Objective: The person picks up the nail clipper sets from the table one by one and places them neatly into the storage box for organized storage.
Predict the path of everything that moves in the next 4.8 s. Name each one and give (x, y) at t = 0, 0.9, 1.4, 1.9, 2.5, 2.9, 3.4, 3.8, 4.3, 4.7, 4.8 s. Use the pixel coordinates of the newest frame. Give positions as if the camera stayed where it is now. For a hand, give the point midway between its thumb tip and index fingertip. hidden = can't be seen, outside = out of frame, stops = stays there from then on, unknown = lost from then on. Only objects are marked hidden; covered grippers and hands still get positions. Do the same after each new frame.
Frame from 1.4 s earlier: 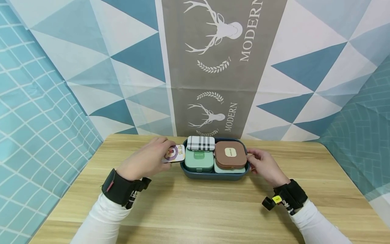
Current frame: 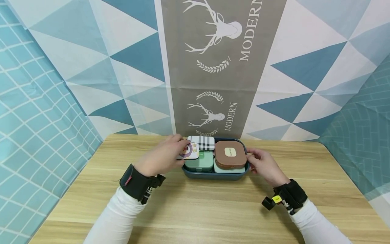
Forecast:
white nail clipper case with purple cartoon print: (187, 150) (193, 151) (195, 152) (198, 152) (201, 154) (202, 155) (203, 156) stops
left hand: (183, 152) (189, 154) (191, 155) (193, 156) (196, 158) (198, 159) (199, 161) stops

